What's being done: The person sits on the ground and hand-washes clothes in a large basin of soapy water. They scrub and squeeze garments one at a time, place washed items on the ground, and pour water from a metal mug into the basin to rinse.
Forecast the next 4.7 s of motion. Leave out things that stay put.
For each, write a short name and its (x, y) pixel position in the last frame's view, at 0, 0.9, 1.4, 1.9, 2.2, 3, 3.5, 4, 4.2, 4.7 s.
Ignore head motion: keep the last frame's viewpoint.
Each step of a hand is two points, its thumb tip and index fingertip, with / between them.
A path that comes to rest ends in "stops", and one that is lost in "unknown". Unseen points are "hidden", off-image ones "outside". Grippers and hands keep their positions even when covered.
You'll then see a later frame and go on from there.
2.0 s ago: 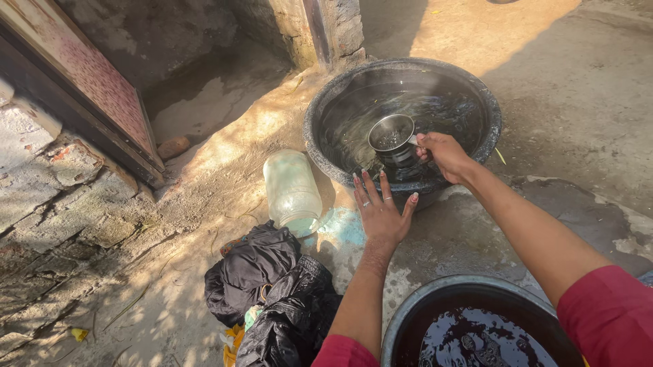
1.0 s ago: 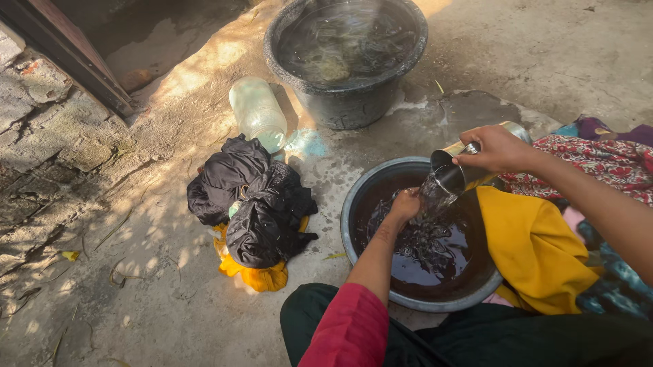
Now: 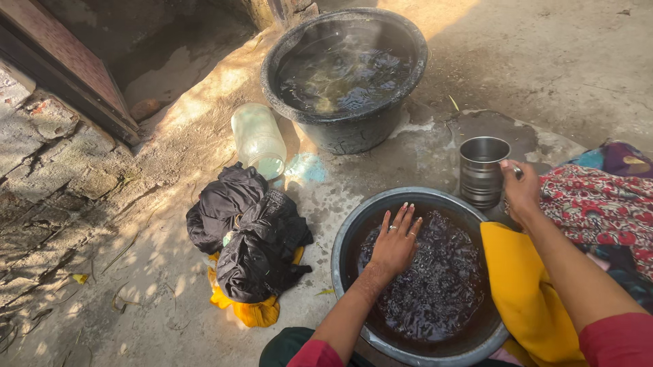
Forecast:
stainless steel mug: (483, 171) (439, 167) stops
left hand: (416, 247)/(418, 218) (317, 217)/(291, 200) (296, 204)/(268, 195) (304, 206)/(276, 195) (312, 203)/(285, 190) (329, 216)/(307, 197) (317, 212)/(298, 194) (297, 197)/(280, 185) (298, 196)/(280, 185) (302, 198)/(285, 184)
right hand: (504, 163)/(509, 164) (319, 189)/(332, 170) (297, 174)/(301, 155) (321, 178)/(306, 172) (323, 164)/(325, 160) (408, 279)/(400, 257) (361, 220)/(355, 210) (303, 182)/(313, 161) (293, 172)/(296, 154) (324, 178)/(312, 175)

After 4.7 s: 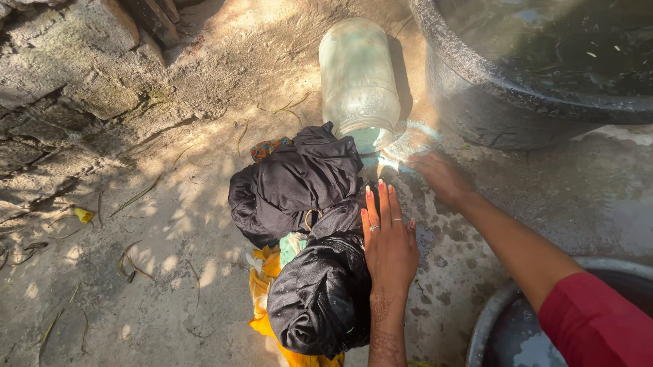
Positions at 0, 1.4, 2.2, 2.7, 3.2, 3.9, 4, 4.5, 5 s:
left hand: (412, 220)/(389, 189) (433, 247)/(406, 203) (404, 228)/(369, 194) (398, 228)/(372, 199) (411, 227)/(386, 193) (476, 268)/(457, 220) (475, 268)/(455, 219) (422, 245)/(394, 206) (378, 228)/(356, 205)
right hand: (421, 173)/(404, 162) (545, 346)/(546, 338) (389, 171)/(415, 145) (388, 182)/(371, 169) (444, 176)/(445, 168) outside outside/(523, 347) (514, 293)/(520, 283) (382, 182)/(409, 157)

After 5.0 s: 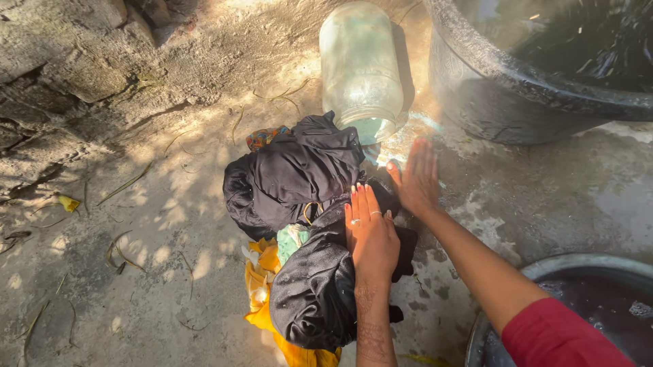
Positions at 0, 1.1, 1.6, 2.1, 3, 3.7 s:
left hand: (388, 212)/(366, 187) (479, 229)/(464, 191) (469, 320)/(464, 280) outside/(519, 350) (516, 360)/(526, 319) (516, 349)/(529, 303)
right hand: (390, 166)/(418, 141) (554, 267)/(545, 252) outside outside/(514, 352) outside/(529, 359) outside/(467, 364)

